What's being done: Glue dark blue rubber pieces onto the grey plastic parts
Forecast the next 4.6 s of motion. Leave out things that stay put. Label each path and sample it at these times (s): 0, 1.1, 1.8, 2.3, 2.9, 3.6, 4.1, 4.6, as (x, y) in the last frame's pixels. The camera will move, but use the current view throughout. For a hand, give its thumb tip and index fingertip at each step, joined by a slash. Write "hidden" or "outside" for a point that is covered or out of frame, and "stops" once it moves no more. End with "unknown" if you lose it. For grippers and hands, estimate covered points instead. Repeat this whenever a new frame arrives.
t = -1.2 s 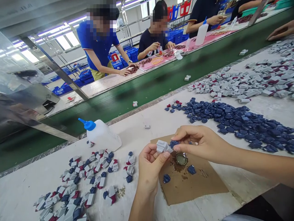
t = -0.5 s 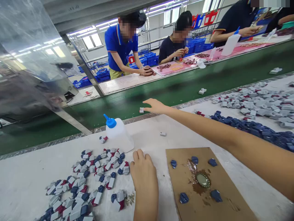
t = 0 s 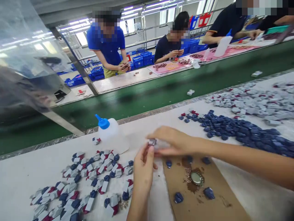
grey plastic part: (152, 142) (196, 163) (203, 170) (194, 165) hidden hidden hidden hidden
dark blue rubber piece: hidden (205, 176) (202, 164) (190, 163) hidden hidden hidden hidden
grey plastic part: (191, 93) (191, 93) (191, 93) (191, 93) (153, 104) (234, 165) (205, 162) (202, 164)
dark blue rubber piece: hidden hidden hidden hidden hidden (221, 136) (210, 145) (200, 178)
left hand: (154, 144)/(152, 142) (188, 161)/(181, 159) (196, 167)/(191, 162) (192, 163)/(186, 162) (143, 159)/(141, 161) (210, 172)/(196, 164) (189, 159)/(178, 154) (191, 163)/(181, 157)
right hand: (154, 150)/(144, 138) (211, 179)/(201, 180) (205, 168)/(196, 161) (194, 166)/(193, 166) (150, 102)/(150, 100) (220, 143)/(215, 135) (214, 147)/(210, 146) (203, 177)/(203, 181)

